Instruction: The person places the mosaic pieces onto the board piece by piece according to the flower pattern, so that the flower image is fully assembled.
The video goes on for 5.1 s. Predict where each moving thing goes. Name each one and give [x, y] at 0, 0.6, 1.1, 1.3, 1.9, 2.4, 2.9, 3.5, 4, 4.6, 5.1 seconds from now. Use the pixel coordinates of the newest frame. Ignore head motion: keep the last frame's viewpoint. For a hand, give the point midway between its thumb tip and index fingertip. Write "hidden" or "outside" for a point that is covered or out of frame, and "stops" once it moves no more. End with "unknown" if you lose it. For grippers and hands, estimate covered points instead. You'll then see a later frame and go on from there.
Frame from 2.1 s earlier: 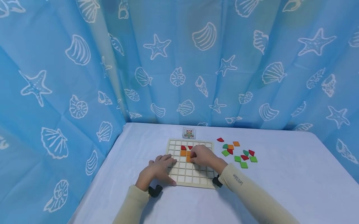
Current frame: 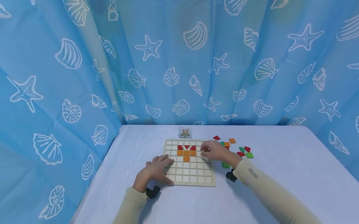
dark green quarter-circle tile: [242, 149] [242, 149] [242, 149] [242, 149] [241, 149] [239, 147] [232, 142] [215, 140] [201, 142] [187, 148] [181, 156]
right hand: [202, 151] [221, 147] [240, 148] [242, 147] [242, 148] [239, 147] [232, 141] [214, 140] [201, 141] [188, 147] [182, 154]

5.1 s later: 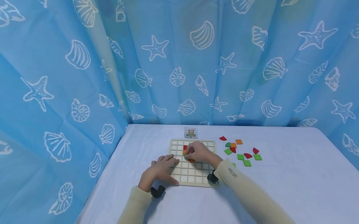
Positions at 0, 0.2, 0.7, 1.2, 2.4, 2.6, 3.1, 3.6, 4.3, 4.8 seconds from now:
right hand: [188, 154] [188, 155] [187, 156] [188, 156] [203, 147] [209, 145] [219, 141] [224, 141] [227, 143] [227, 143]

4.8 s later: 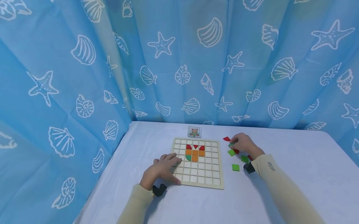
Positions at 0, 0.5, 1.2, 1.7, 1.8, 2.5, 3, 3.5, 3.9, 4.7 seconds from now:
dark green quarter-circle tile: [231, 145] [230, 138] [226, 144] [221, 145] [220, 145] [210, 152] [203, 159] stops
right hand: [231, 144] [227, 140] [225, 142] [222, 143] [221, 144] [212, 149] [205, 155] stops

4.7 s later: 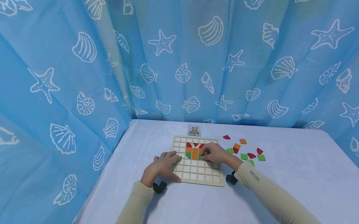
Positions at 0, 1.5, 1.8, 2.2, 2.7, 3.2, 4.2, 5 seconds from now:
light green square tile: [235, 165] [235, 165] [235, 165] [235, 165] [235, 165] [235, 164] [237, 159] [226, 153]
right hand: [203, 155] [228, 148] [236, 151] [237, 156] [232, 164] [233, 162] [234, 158] [225, 151]

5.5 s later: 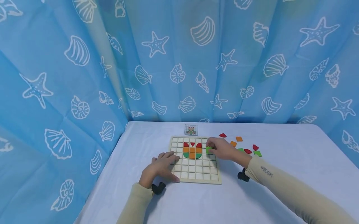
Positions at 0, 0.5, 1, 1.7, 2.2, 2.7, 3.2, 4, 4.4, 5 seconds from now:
light green square tile: [209, 150] [198, 155] [192, 159] stops
right hand: [208, 148] [198, 152] [193, 156] [192, 159] [193, 160] [193, 160] [193, 160] [210, 145] [222, 135] [223, 135]

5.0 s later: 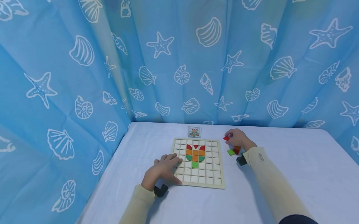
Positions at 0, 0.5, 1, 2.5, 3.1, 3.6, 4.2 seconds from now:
red quarter-circle tile: [227, 138] [228, 139] [227, 136] [206, 151] [198, 153] [198, 152] [195, 159]
right hand: [226, 138] [228, 139] [226, 137] [206, 146] [199, 149] [198, 150] [195, 154]

